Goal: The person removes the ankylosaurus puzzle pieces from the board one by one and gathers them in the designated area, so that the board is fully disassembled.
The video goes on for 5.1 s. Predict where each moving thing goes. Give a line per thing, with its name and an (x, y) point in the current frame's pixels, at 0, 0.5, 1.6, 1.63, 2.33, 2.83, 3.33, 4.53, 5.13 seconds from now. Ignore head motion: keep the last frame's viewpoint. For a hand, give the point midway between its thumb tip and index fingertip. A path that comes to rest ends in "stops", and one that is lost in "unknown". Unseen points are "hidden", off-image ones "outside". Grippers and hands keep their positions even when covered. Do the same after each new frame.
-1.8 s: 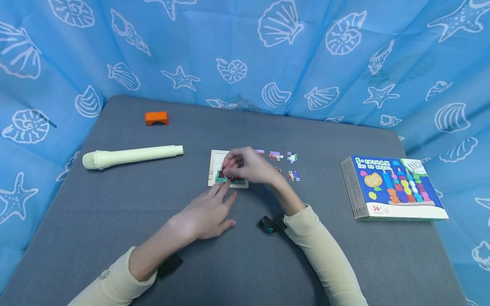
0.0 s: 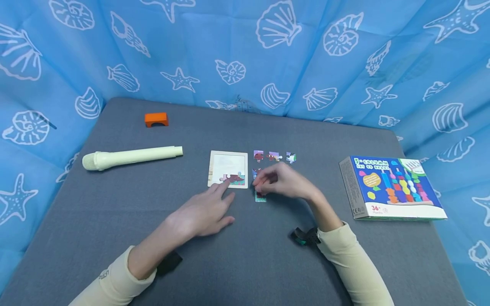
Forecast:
dark red, pink and green puzzle piece: (230, 178) (227, 179) (228, 180) (229, 180) (274, 188) (279, 196) stops
teal puzzle piece with red patch: (240, 179) (240, 179) (240, 179) (240, 179) (240, 179) (240, 179) (240, 179) (239, 179) (259, 183)
right hand: (261, 189) (237, 179) (234, 177) (235, 177) (279, 185) (284, 188) (269, 183) (245, 176) (267, 180)

